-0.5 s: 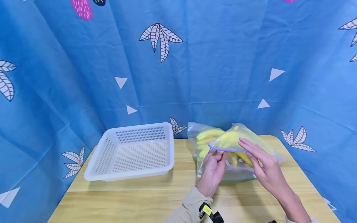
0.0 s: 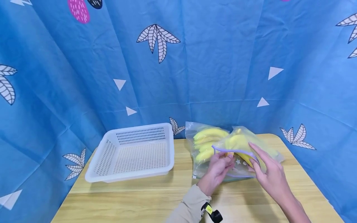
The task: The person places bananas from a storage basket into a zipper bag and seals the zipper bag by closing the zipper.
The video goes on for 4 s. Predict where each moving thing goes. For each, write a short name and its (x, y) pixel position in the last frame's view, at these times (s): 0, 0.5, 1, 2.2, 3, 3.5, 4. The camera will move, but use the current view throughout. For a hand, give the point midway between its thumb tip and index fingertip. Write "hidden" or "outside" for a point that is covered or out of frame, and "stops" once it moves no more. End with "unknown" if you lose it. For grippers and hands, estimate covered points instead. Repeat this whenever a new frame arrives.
clear bag with purple zipper: (247, 152) (255, 157) (258, 158) (258, 160) (259, 159) (259, 160) hidden
yellow banana bunch: (240, 148) (260, 151) stops
left hand: (231, 154) (240, 160) (246, 174) (277, 193) (279, 192) (273, 190) unknown
right hand: (250, 153) (264, 172) (272, 177) (284, 193) (285, 194) (287, 195) unknown

